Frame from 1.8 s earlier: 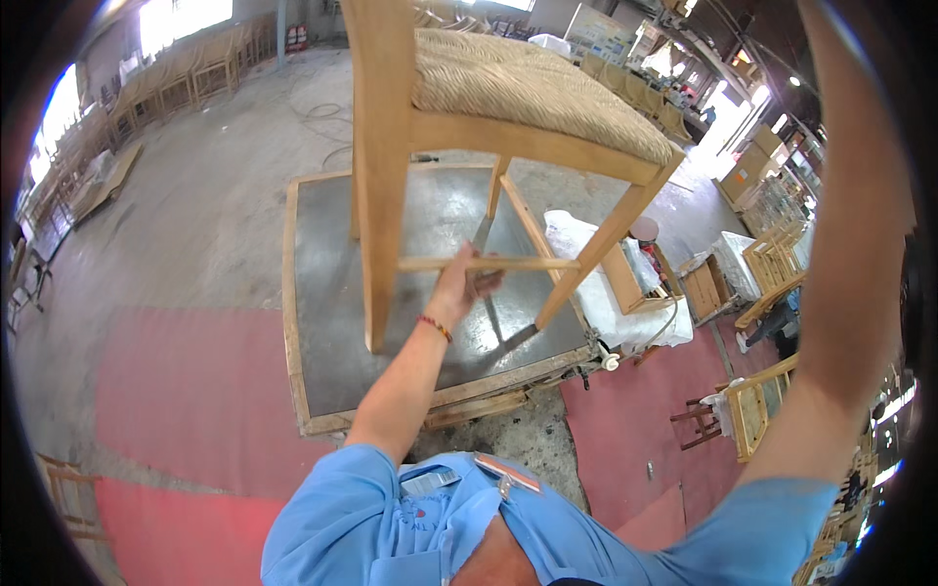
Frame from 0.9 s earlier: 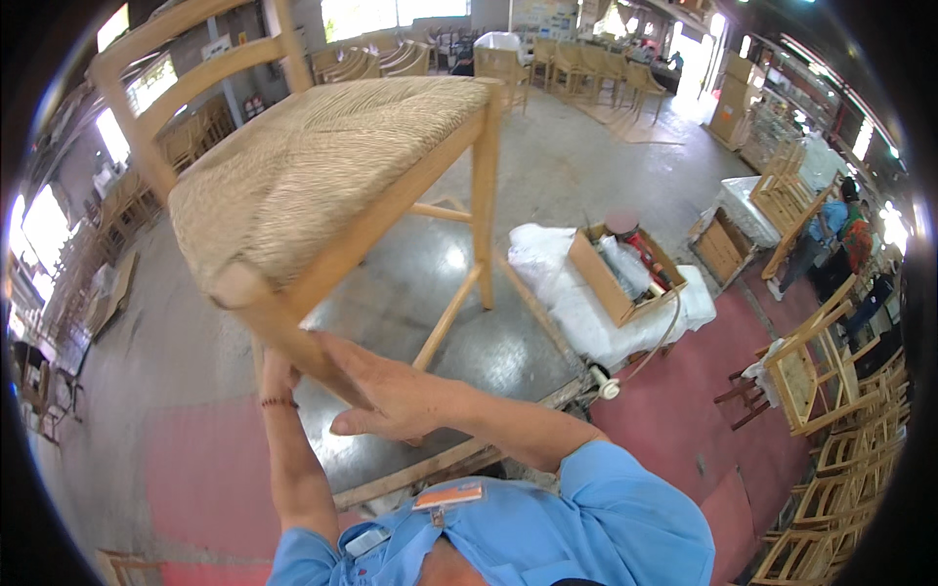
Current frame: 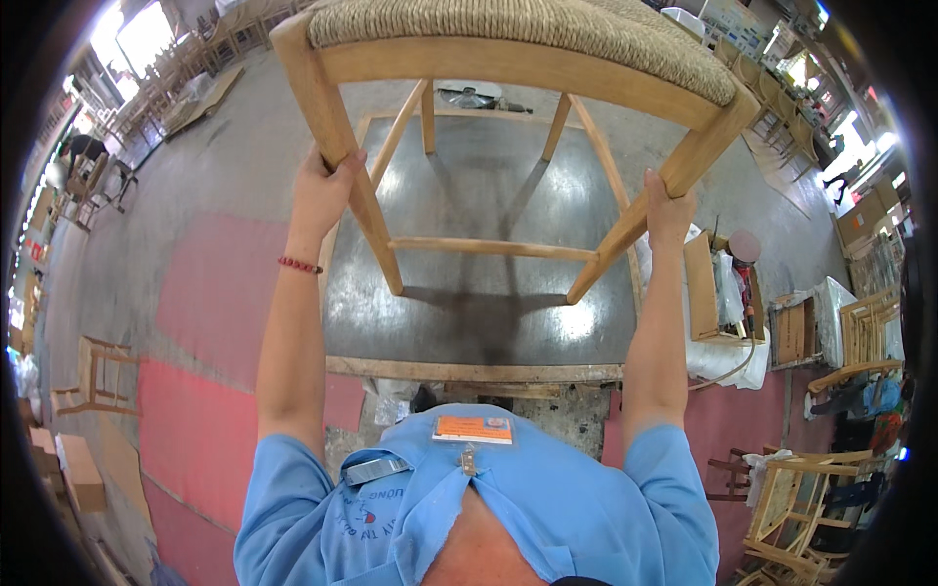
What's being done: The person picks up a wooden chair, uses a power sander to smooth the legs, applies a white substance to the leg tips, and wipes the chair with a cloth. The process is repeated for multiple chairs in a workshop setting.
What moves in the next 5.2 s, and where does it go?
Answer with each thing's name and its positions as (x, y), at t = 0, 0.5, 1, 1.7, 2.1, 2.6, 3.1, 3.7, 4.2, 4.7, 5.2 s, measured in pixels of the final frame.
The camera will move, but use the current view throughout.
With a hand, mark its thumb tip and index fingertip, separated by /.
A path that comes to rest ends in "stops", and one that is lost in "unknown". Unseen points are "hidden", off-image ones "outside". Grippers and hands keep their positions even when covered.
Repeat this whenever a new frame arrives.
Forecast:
wooden chair with woven seat: (506, 73) (515, 65) (521, 63) (513, 63) (506, 35) (528, 70) (669, 238) (738, 464) (724, 393) (805, 361) (781, 335)
left hand: (354, 148)/(345, 146) (353, 135)/(340, 136) (356, 138)/(340, 129) (311, 98)/(336, 95) (296, 63)/(338, 71) (292, 197)/(325, 177) (506, 457)/(483, 412) (497, 124)/(520, 138) unknown
right hand: (650, 171)/(659, 174) (671, 172)/(677, 169) (682, 172)/(690, 167) (727, 155)/(692, 140) (712, 105)/(671, 91) (794, 222)/(773, 193) unknown

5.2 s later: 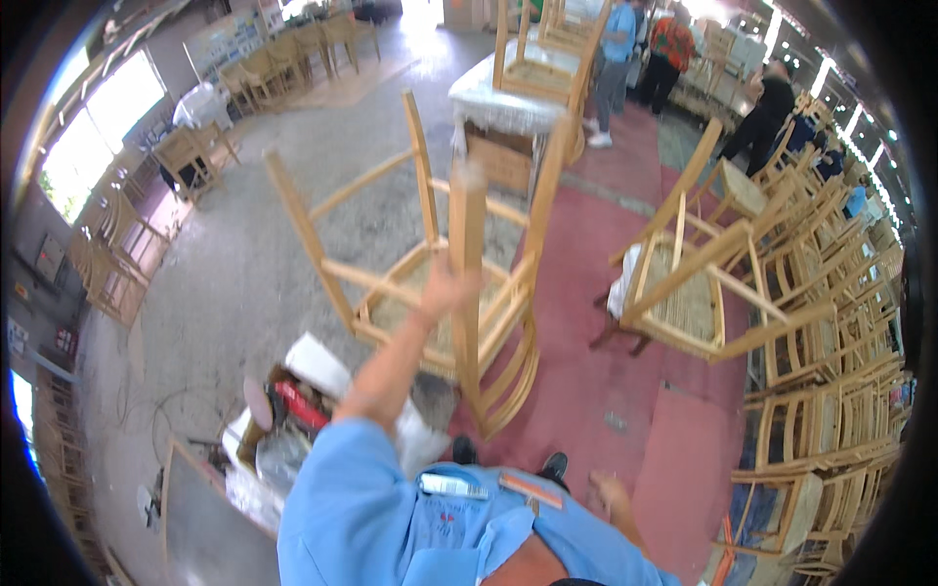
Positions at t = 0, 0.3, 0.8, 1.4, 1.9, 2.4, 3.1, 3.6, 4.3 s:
red power sander with yellow disc: (295, 403) (295, 403) (295, 403) (295, 405) (301, 394) (601, 270) (564, 296) (509, 331) (541, 272)
left hand: (488, 274)/(471, 252) (465, 372)/(448, 354) (480, 360)/(457, 355) (328, 411)/(328, 417) (353, 434)/(363, 428) (608, 361)/(572, 326) (499, 333)/(467, 322) (510, 338)/(474, 313) (504, 336)/(474, 327)
right hand: (592, 473)/(592, 473) (575, 408)/(577, 408) (544, 242)/(545, 241) (558, 394)/(557, 388) (531, 410)/(479, 384) (604, 290)/(570, 262) (594, 312)/(555, 259) (552, 335)/(518, 285) (564, 289)/(547, 237)

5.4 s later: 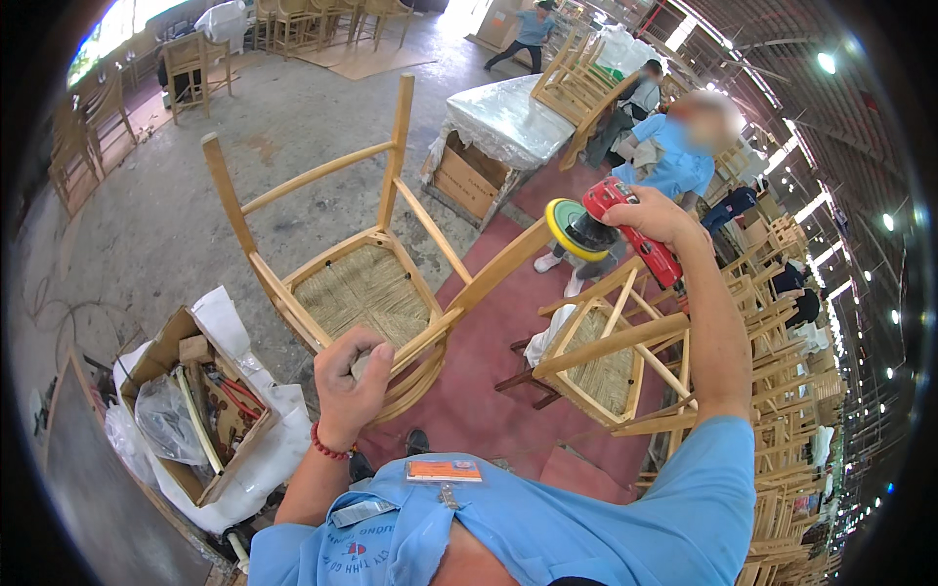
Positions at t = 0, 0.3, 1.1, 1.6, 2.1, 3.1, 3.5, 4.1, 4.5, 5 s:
red power sander with yellow disc: (616, 217) (632, 206) (615, 199) (520, 92) (445, 62) (345, 43) (235, 94) (277, 65) (528, 77) (478, 211)
left hand: (385, 347)/(383, 350) (380, 351)/(378, 355) (389, 356)/(387, 357) (387, 379)/(380, 379) (367, 381)/(378, 398) (378, 372)/(385, 380) (384, 364)/(390, 371) (380, 359)/(389, 363) (365, 347)/(383, 356) (420, 373)/(393, 344)
right hand: (611, 217)/(613, 210) (621, 209)/(625, 203) (601, 196)/(607, 192) (513, 87)/(519, 86) (440, 61)/(445, 62) (337, 46)/(338, 46) (230, 99)/(238, 85) (268, 78)/(274, 63) (512, 71)/(519, 65) (492, 203)/(470, 168)

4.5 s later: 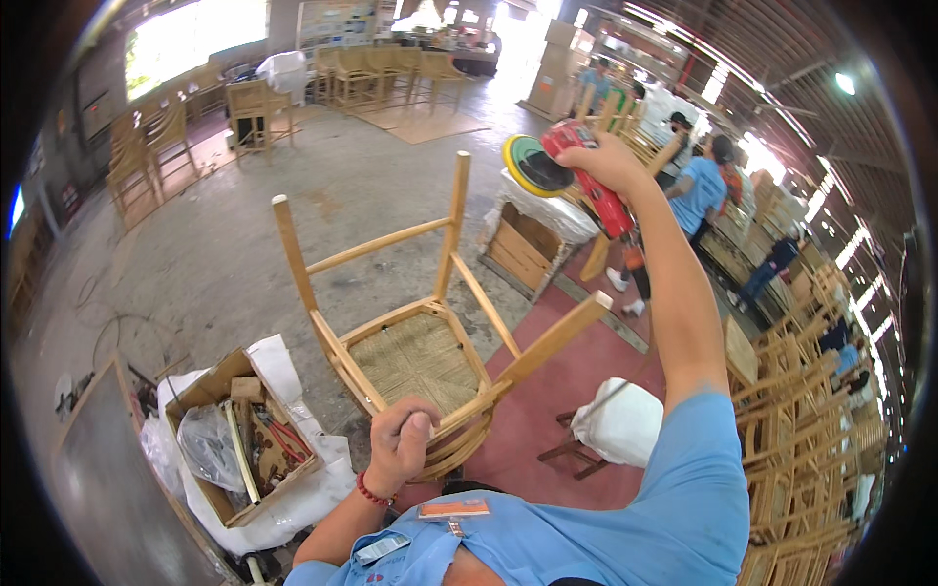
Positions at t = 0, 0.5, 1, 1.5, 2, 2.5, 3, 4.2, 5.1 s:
red power sander with yellow disc: (575, 161) (530, 303) (194, 388) (233, 381) (248, 388) stops
white knotted cloth applicator: (255, 571) (255, 571) (255, 571) (255, 571) (255, 571) (255, 571) (257, 577) (197, 536) (553, 361)
left hand: (419, 414)/(434, 422) (468, 440)/(446, 413) (245, 439)/(240, 432) (256, 405)/(254, 409) (260, 410)/(250, 410) outside (255, 582)/outside (196, 552)/(189, 544) (437, 426)/(410, 388)
right hand: (560, 158)/(567, 149) (540, 298)/(522, 261) (369, 528)/(338, 486) (487, 506)/(494, 501) (505, 504)/(505, 502) (503, 485)/(506, 483) (500, 489)/(499, 490) (447, 511)/(425, 494) (524, 404)/(537, 361)

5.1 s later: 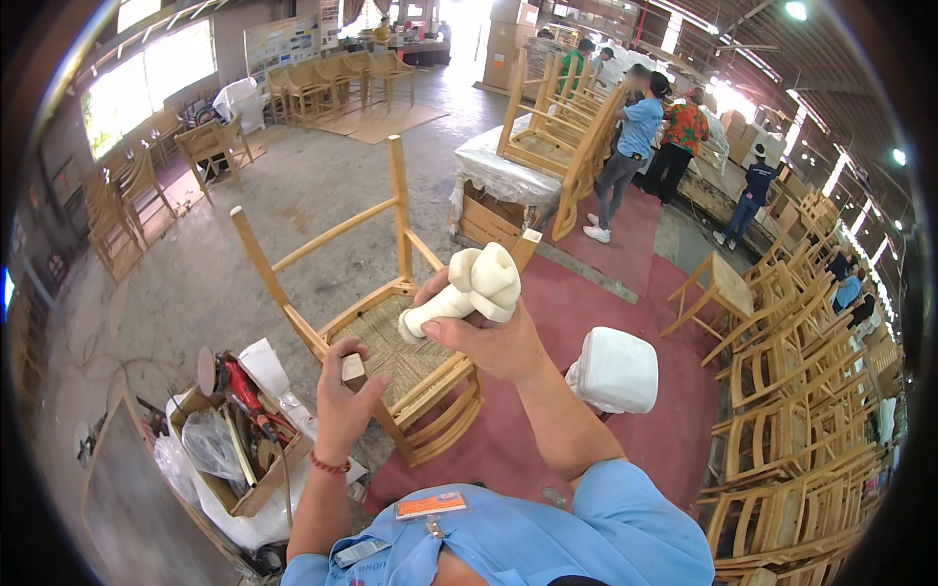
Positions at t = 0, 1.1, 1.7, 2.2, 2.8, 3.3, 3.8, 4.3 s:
wooden chair with woven seat: (396, 344) (382, 336) (376, 336) (373, 343) (370, 334) (393, 345) stops
white knotted cloth applicator: (466, 292) (405, 300) (385, 306) (382, 324) (381, 310) (539, 234) (540, 208) (561, 208)
left hand: (382, 376)/(354, 344) (387, 369)/(367, 362) (399, 365)/(374, 353) (402, 365)/(373, 352) (398, 370)/(374, 358) (366, 372)/(353, 367) (352, 375)/(343, 374) (370, 380)/(357, 374)
right hand: (427, 328)/(433, 286) (372, 343)/(379, 290) (354, 354)/(352, 316) (354, 362)/(350, 328) (360, 362)/(356, 324) (517, 251)/(523, 234) (531, 221)/(535, 198) (538, 224)/(548, 198)

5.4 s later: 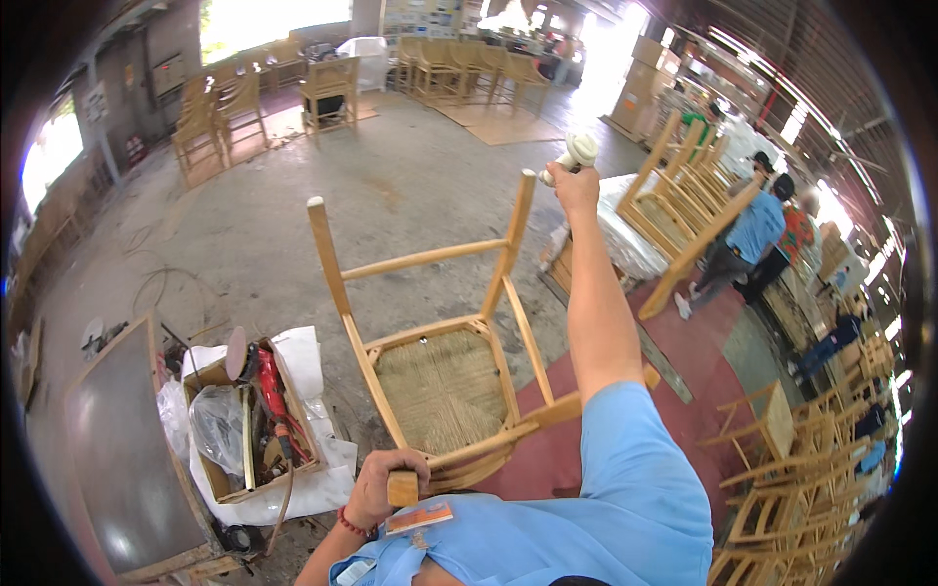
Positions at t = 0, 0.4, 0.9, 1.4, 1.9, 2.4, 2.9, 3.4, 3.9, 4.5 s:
white knotted cloth applicator: (572, 157) (543, 143) (536, 145) (323, 156) (326, 158) (309, 349) (239, 531) (250, 541) stops
left hand: (406, 472)/(423, 480) (370, 475)/(423, 487) (378, 476)/(424, 487) (386, 470)/(431, 476) (389, 465)/(433, 473) (287, 399)/(321, 392) (253, 537)/(245, 538) (258, 551)/(253, 554) (252, 539)/(240, 549) (254, 536)/(227, 546)
right hand: (550, 165)/(562, 167) (531, 157)/(544, 157) (529, 158)/(540, 152) (320, 181)/(327, 173) (318, 184)/(326, 172) (315, 343)/(283, 328) (384, 346)/(370, 316) (468, 365)/(467, 347) (507, 392)/(506, 370) (581, 463)/(579, 451)

